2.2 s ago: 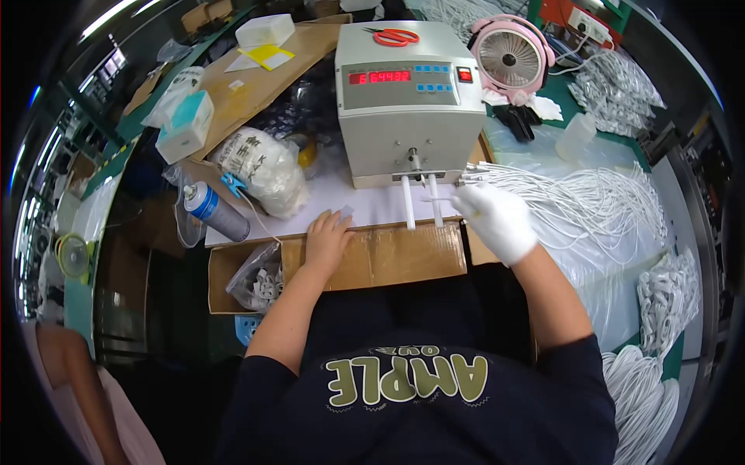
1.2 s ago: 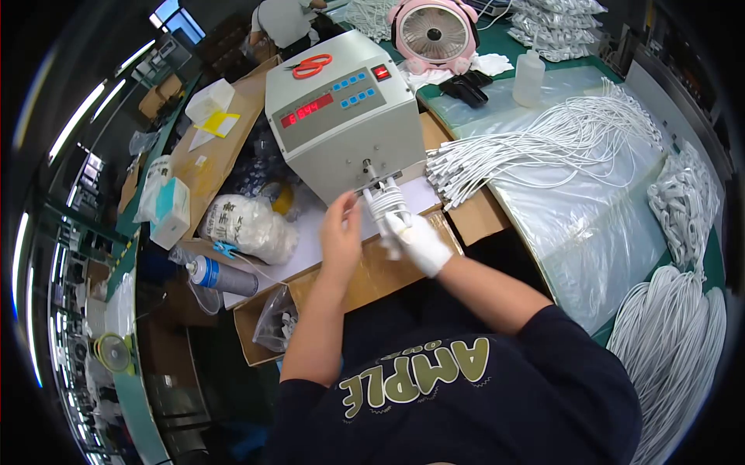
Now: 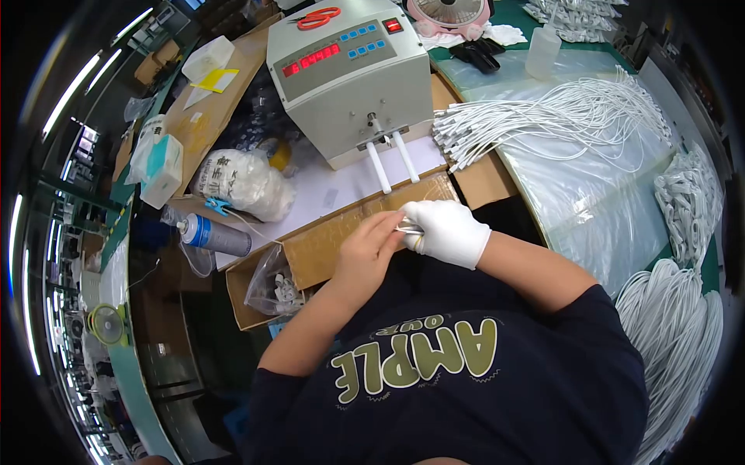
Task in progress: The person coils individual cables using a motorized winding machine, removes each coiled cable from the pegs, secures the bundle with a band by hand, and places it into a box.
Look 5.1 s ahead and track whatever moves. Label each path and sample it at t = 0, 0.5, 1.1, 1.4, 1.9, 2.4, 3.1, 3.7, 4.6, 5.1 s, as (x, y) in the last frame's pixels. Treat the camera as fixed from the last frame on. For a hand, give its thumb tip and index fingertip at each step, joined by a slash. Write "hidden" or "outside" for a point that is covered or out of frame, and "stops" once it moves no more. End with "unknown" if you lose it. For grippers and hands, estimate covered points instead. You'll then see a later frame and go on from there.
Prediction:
white cable: (410, 229) (404, 240) (301, 249) hidden hidden hidden hidden hidden hidden hidden
white cable: hidden hidden hidden (487, 146) (412, 151) (400, 140) (420, 164) (424, 226) (407, 252) (400, 251)
left hand: (399, 235)/(399, 214) (402, 246)/(400, 227) (298, 256)/(293, 245) (297, 255)/(293, 249) (341, 221)/(337, 205) (331, 217)/(323, 206) (404, 135)/(401, 123) (410, 216)/(417, 199) (400, 244)/(398, 227) (395, 257)/(393, 240)
right hand: (402, 236)/(407, 224) (401, 249)/(409, 236) (434, 182)/(439, 179) (492, 143)/(496, 140) (421, 147)/(424, 144) (445, 141)/(448, 138) (397, 147)/(382, 141) (412, 225)/(410, 217) (399, 250)/(405, 241) (393, 258)/(401, 245)

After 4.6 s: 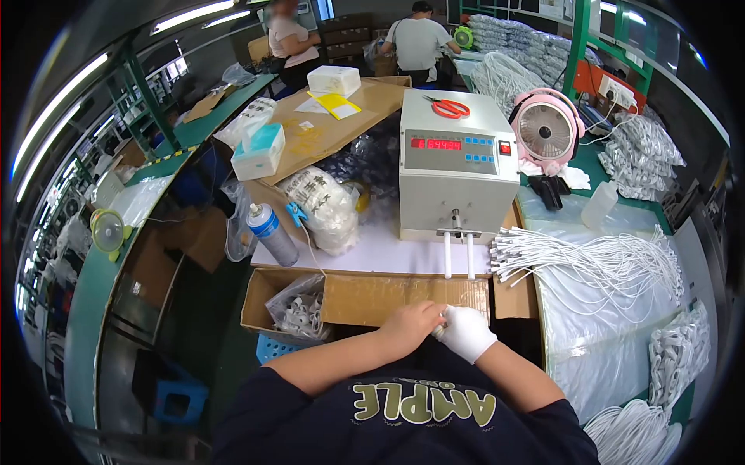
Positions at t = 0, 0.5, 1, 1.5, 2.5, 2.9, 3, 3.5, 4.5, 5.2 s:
white cable: (440, 329) (436, 326) (432, 325) (416, 326) hidden hidden hidden hidden hidden hidden
white cable: hidden hidden hidden hidden hidden hidden hidden hidden (543, 316) (521, 332)
left hand: (440, 321)/(444, 307) (433, 329)/(438, 315) (431, 327)/(432, 313) (414, 319)/(422, 314) (378, 316)/(378, 303) (381, 322)/(382, 311) (380, 322)/(381, 313) (417, 367)/(421, 361) (415, 343)/(425, 339) (422, 352)/(427, 356)
right hand: (433, 326)/(440, 321) (427, 330)/(436, 323) (425, 328)/(436, 323) (434, 324)/(433, 306) (529, 287)/(538, 278) (524, 288)/(531, 287) (524, 289)/(530, 288) (518, 286)/(525, 288) (481, 325)/(484, 326) (446, 357)/(449, 352)

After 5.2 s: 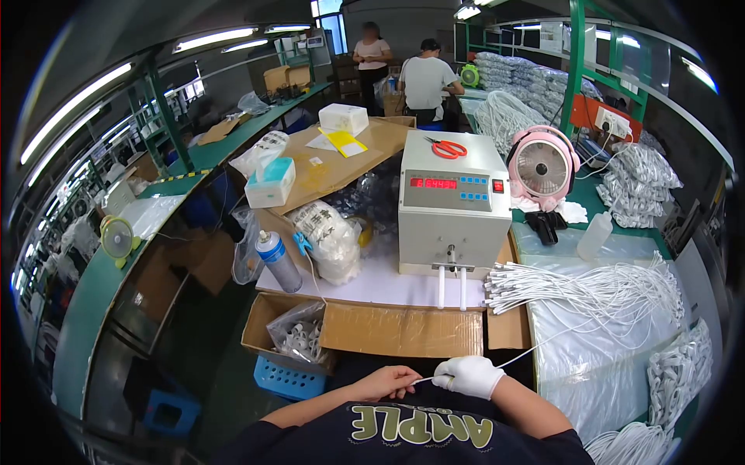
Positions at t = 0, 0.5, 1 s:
right hand: (436, 382)/(441, 379) (433, 386)/(437, 383) (440, 403)/(445, 400)

